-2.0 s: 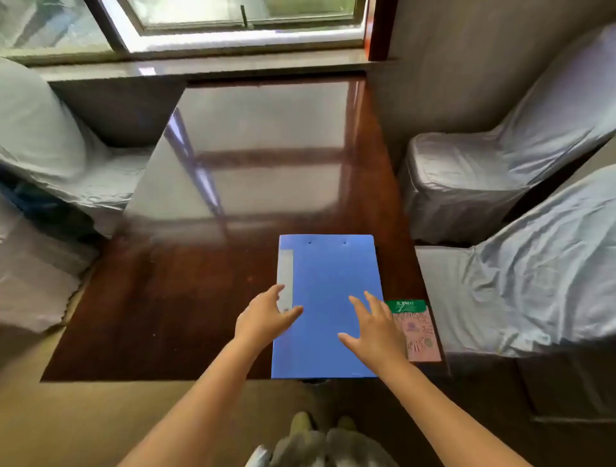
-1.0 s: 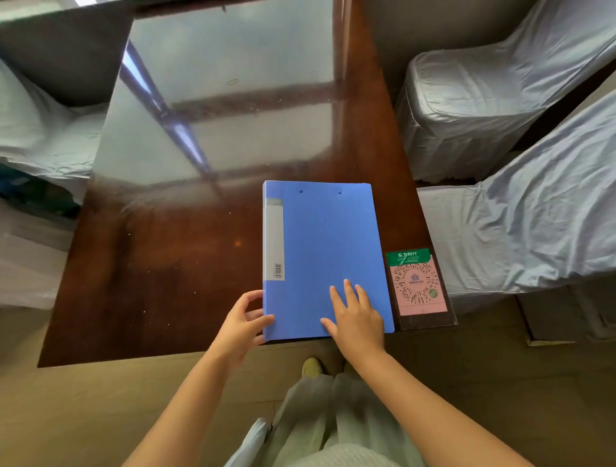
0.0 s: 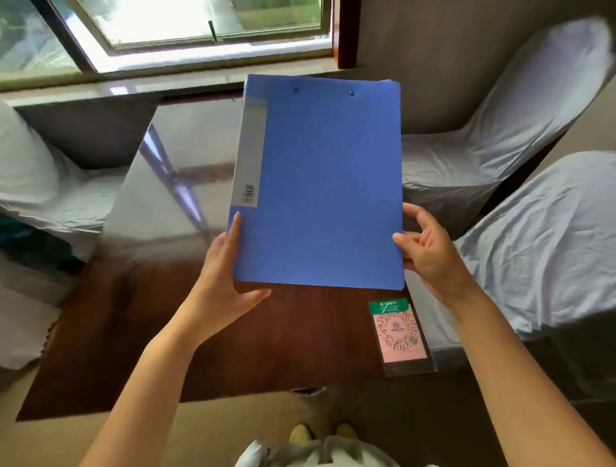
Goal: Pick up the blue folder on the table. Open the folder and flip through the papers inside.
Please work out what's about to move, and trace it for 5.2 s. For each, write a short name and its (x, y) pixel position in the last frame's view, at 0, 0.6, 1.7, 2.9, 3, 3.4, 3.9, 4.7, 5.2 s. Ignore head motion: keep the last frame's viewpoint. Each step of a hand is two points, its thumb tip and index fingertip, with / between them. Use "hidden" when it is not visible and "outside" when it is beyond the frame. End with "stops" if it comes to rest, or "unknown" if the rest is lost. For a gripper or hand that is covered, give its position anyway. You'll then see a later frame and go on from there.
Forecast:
blue folder: (320, 183) (316, 194) (257, 214) (265, 212) (263, 212) (260, 211) (254, 210) (249, 188) (254, 184)
clipped paper menu pages: hidden (328, 262) (351, 211) (287, 204) (287, 206) (285, 205) (277, 204) (281, 185) (282, 180)
left hand: (266, 291)/(239, 213) (246, 262)/(233, 237) (261, 303)/(260, 283) (260, 304)/(254, 273) (258, 305)/(253, 275) (257, 305)/(252, 273) (252, 303)/(248, 272) (250, 292)/(245, 262) (250, 286)/(247, 256)
right hand: (392, 232)/(391, 206) (394, 233)/(387, 219) (401, 253)/(417, 215) (420, 256)/(428, 204) (432, 262)/(426, 217) (426, 248)/(424, 245) (409, 211)/(397, 197) (381, 222)/(392, 172) (433, 240)/(428, 237)

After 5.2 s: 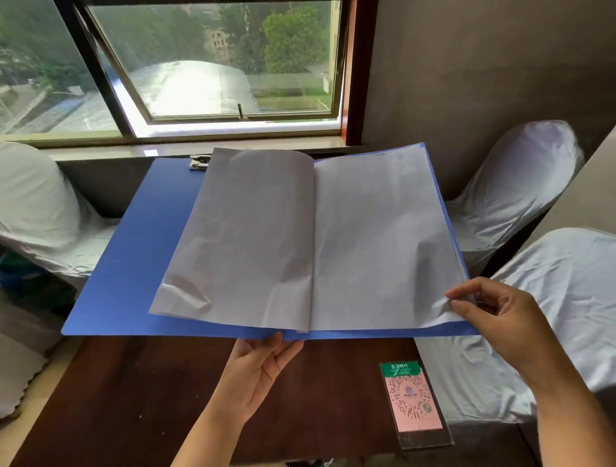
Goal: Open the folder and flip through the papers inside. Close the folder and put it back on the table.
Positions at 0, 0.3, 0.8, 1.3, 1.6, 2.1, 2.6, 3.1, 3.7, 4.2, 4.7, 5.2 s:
blue folder: (289, 246) (284, 246) (283, 250) (292, 249) (287, 249) (278, 252) (274, 251) (314, 253) (329, 266) (320, 319) (314, 358) (314, 358)
clipped paper menu pages: (313, 244) (308, 244) (305, 247) (319, 246) (316, 249) (305, 249) (297, 246) (328, 252) hidden hidden hidden hidden
left hand: (279, 339)/(276, 310) (274, 338)/(270, 307) (276, 340)/(271, 311) (290, 342)/(288, 310) (278, 346)/(285, 322) (271, 350)/(266, 321) (258, 348)/(256, 320) (222, 297)/(245, 283) (244, 305)/(264, 304) (257, 363)/(270, 356) (260, 403)/(266, 396) outside/(279, 421)
right hand: (447, 303)/(443, 300) (440, 296)/(440, 293) (456, 260)/(452, 235) (274, 302)/(280, 259) (263, 329)/(265, 284) (423, 283)/(442, 242) (428, 295)/(425, 262) (402, 303)/(401, 269) (411, 301)/(391, 275) (379, 348)/(373, 338) (371, 388)/(368, 384) (356, 452)/(352, 403)

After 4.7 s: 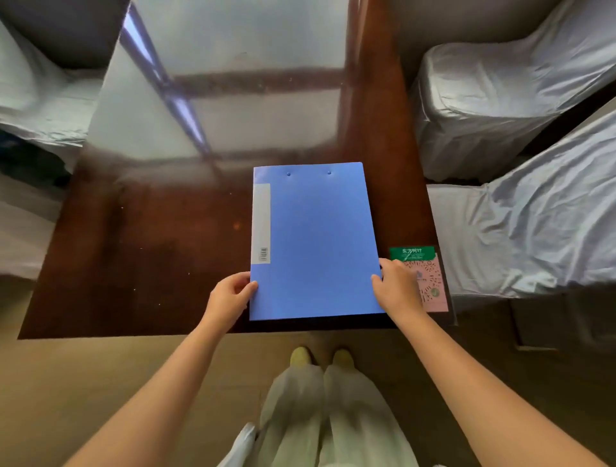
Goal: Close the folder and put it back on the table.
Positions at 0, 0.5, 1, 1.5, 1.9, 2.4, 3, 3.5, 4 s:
blue folder: (314, 241) (314, 241) (326, 251) stops
left hand: (255, 282)/(261, 275) (280, 345)/(275, 298) (285, 345)/(287, 307) (284, 343)/(289, 305) (285, 344)/(290, 305) (284, 343)/(290, 305) (284, 343)/(288, 307) (283, 347)/(287, 309) (298, 320)/(292, 293)
right hand: (376, 272)/(374, 267) (353, 328)/(354, 285) (386, 340)/(377, 305) (385, 336)/(379, 302) (385, 336)/(381, 302) (385, 335)/(383, 303) (385, 334)/(381, 303) (384, 333)/(382, 303) (378, 325)/(378, 300)

